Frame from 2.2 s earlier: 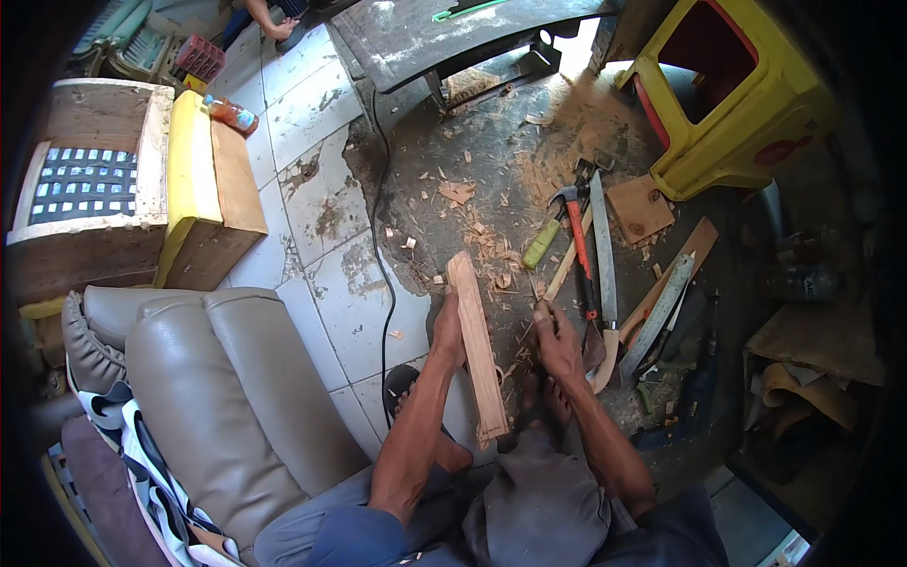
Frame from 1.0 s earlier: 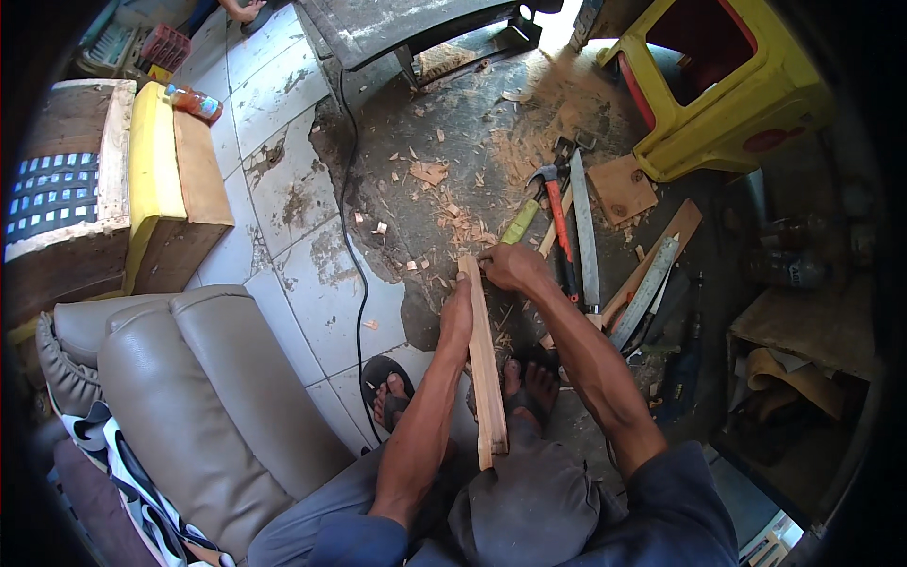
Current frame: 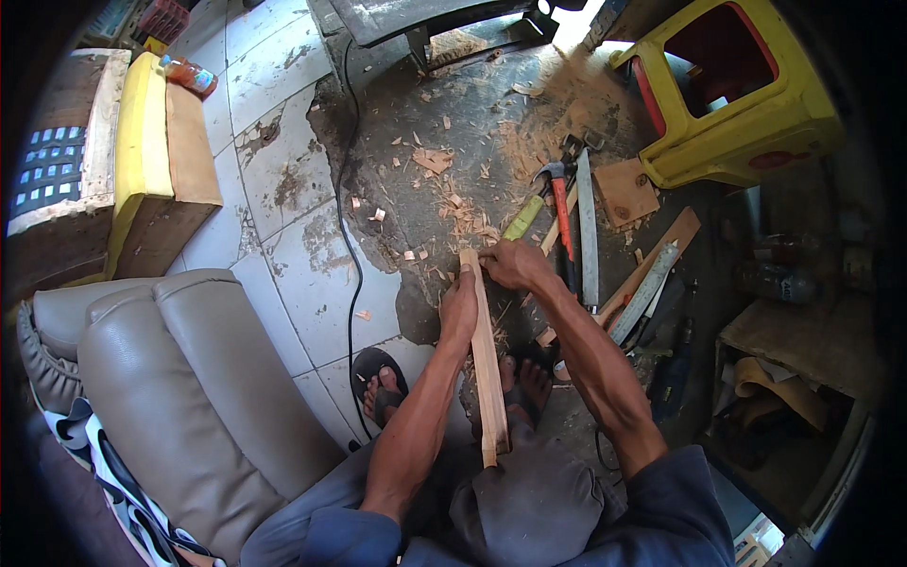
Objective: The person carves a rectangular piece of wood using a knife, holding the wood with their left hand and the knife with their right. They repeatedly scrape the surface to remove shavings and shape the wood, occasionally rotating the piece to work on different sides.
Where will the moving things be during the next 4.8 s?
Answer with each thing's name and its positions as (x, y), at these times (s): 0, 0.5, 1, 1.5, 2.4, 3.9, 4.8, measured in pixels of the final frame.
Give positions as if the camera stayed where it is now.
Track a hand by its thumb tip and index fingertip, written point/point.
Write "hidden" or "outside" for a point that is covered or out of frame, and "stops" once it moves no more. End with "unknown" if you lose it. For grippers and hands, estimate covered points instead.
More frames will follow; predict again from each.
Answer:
small carving knife: (486, 255) (486, 267) (485, 272) (489, 284) (507, 297) (508, 264) (484, 258)
right hand: (487, 264)/(481, 259) (489, 273)/(484, 268) (492, 280)/(488, 274) (494, 291)/(497, 289) (507, 307)/(502, 306) (510, 277)/(510, 269) (495, 263)/(496, 261)

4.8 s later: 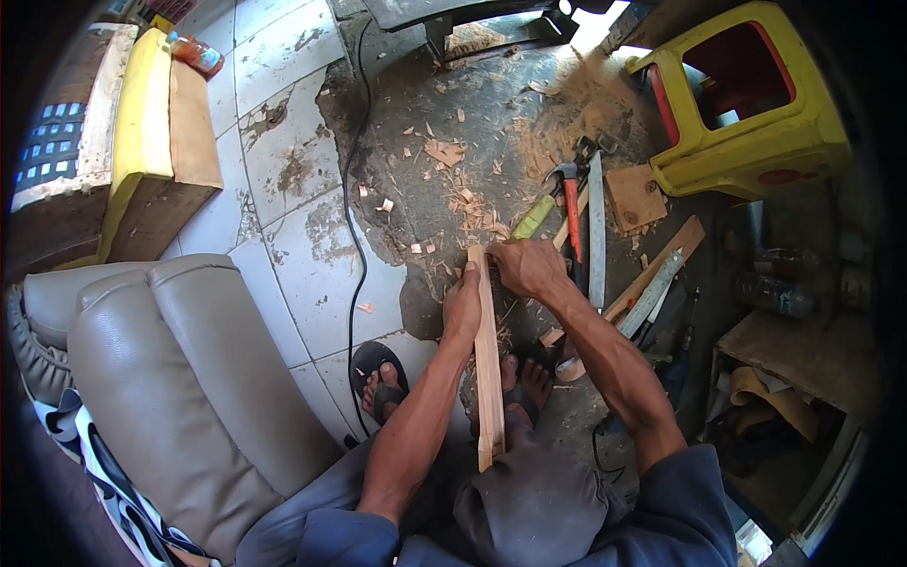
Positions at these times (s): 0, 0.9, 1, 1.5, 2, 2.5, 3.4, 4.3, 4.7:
long rectangular piece of wood: (488, 356) (485, 354) (484, 356) (485, 356) (486, 356) (482, 356) (421, 257) (449, 287) (429, 302)
small carving knife: (492, 254) (502, 369) (505, 410) (494, 250) (493, 272) (500, 387) (515, 289) (414, 319) (435, 291)
left hand: (472, 260)/(476, 280) (473, 264)/(478, 283) (472, 261)/(478, 281) (473, 262)/(477, 280) (475, 262)/(482, 288) (476, 262)/(482, 285) (292, 277)/(345, 206) (343, 283)/(374, 292) (323, 292)/(350, 301)
right hand: (503, 260)/(504, 257) (524, 383)/(518, 374) (530, 388)/(526, 379) (504, 257)/(510, 256) (503, 284)/(511, 285) (519, 395)/(521, 385) (508, 304)/(516, 275) (431, 338)/(429, 319) (443, 297)/(442, 292)

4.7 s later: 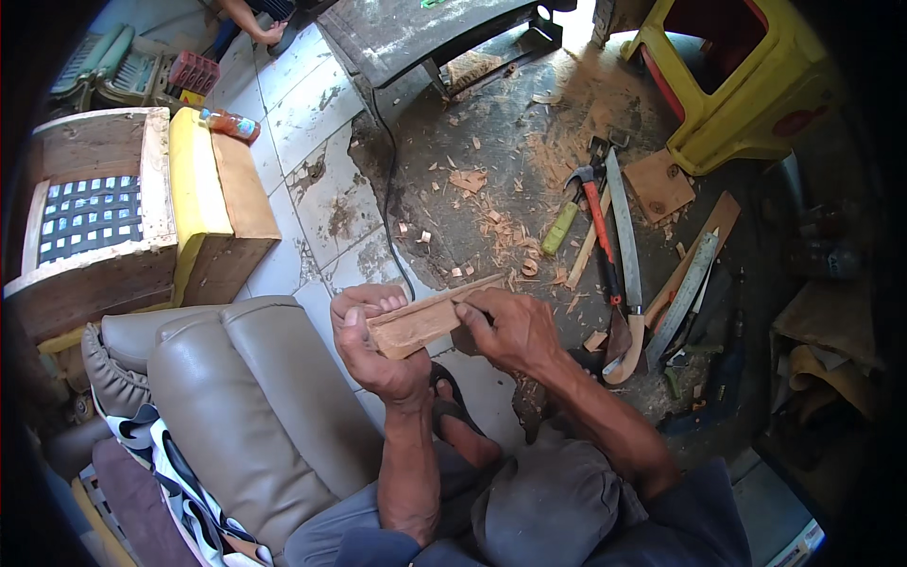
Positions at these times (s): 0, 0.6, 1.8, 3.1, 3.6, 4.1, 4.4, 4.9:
long rectangular piece of wood: (437, 313) (435, 315) (439, 319) (421, 325) (427, 322) stops
small carving knife: (461, 306) (521, 275) (500, 288) (469, 298) (490, 290) (480, 291) (494, 282) (501, 286)
left hand: (348, 312)/(372, 318) (331, 326)/(353, 331) (355, 330)/(380, 330) (328, 333)/(354, 339) stops
right hand: (466, 310)/(468, 307) (521, 285)/(523, 287) (504, 295)/(512, 300) (474, 305)/(482, 304) (490, 299)/(498, 299) (492, 298)/(497, 293) (495, 285)/(505, 284) (501, 286)/(511, 288)

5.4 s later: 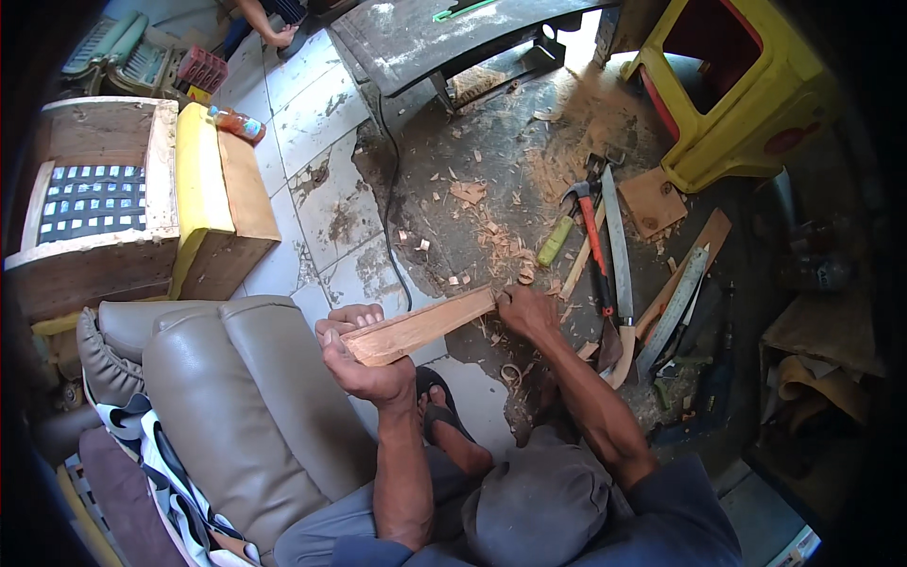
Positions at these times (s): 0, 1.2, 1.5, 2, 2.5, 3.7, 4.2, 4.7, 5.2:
long rectangular piece of wood: (427, 323) (397, 297) (401, 294) (400, 289) (406, 284) (398, 279) (382, 252) (390, 239) (408, 263)
small carving knife: (500, 295) (490, 302) (490, 302) (487, 299) (489, 296) (480, 293) (403, 241) (407, 229) (490, 294)
left hand: (324, 335)/(349, 336) (294, 278)/(305, 284) (306, 264)/(313, 268) (311, 256)/(317, 259) (313, 249)/(321, 252) (308, 239)/(318, 243) (315, 212)/(337, 209) (337, 198)/(369, 184) (318, 212)/(348, 198)
right hand: (503, 296)/(509, 301) (504, 315)/(493, 297) (503, 316)/(491, 297) (499, 310)/(485, 295) (499, 311)/(485, 297) (490, 303)/(477, 290) (423, 269)/(402, 239) (436, 267)/(412, 234) (499, 319)/(482, 292)

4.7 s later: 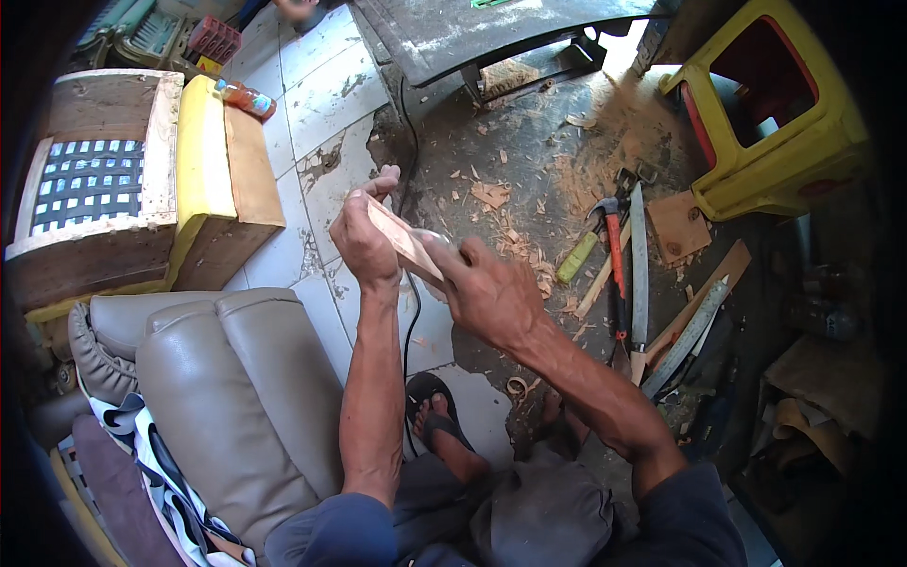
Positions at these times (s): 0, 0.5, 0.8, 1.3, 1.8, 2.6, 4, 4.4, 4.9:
long rectangular piece of wood: (408, 247) (424, 272) (425, 272) (424, 270) (421, 263) (437, 331) (476, 315) (489, 319) (497, 316)
small carving knife: (428, 238) (505, 307) (474, 283) (477, 279) (470, 273) (510, 314) (528, 327) (529, 345) (535, 349)
left hand: (352, 198)/(389, 183) (330, 209)/(364, 194) (339, 204)/(373, 193) (336, 204)/(370, 196) (350, 201)/(384, 197) (347, 309)/(382, 304) (407, 227)/(430, 236) (434, 235)/(452, 242) (439, 235)/(458, 244)
right hand: (456, 282)/(433, 245) (511, 333)/(497, 304) (493, 320)/(481, 288) (494, 321)/(483, 290) (489, 312)/(475, 278) (522, 325)/(522, 318) (534, 344)/(533, 318) (538, 362)/(538, 340) (539, 365)/(537, 343)

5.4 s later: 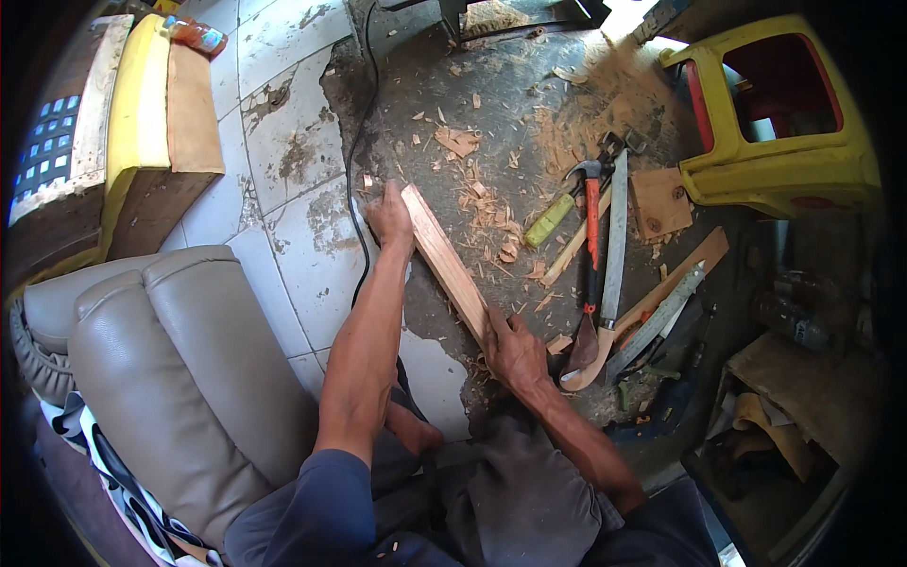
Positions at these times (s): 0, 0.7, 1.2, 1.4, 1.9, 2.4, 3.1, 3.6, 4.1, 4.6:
long rectangular piece of wood: (451, 271) (454, 273) (455, 270) (455, 272) (458, 282) (462, 280) stops
small carving knife: (489, 313) (483, 289) (475, 270) (473, 273) (439, 229) (454, 222) (455, 218) (444, 210) (452, 206) (453, 214)
left hand: (388, 182)/(402, 199) (390, 182)/(403, 201) (392, 180)/(408, 199) (390, 182)/(403, 200) (395, 182)/(410, 195) (399, 183)/(410, 198) (401, 184)/(413, 199) (411, 191)/(413, 193) stops
right hand: (492, 330)/(493, 302) (488, 309)/(484, 284) (478, 291)/(477, 267) (478, 285)/(472, 264) (448, 248)/(450, 223) (454, 231)/(457, 222) (453, 224)/(455, 219) (448, 219)/(452, 218) (455, 210)/(453, 207) (454, 222)/(458, 209)

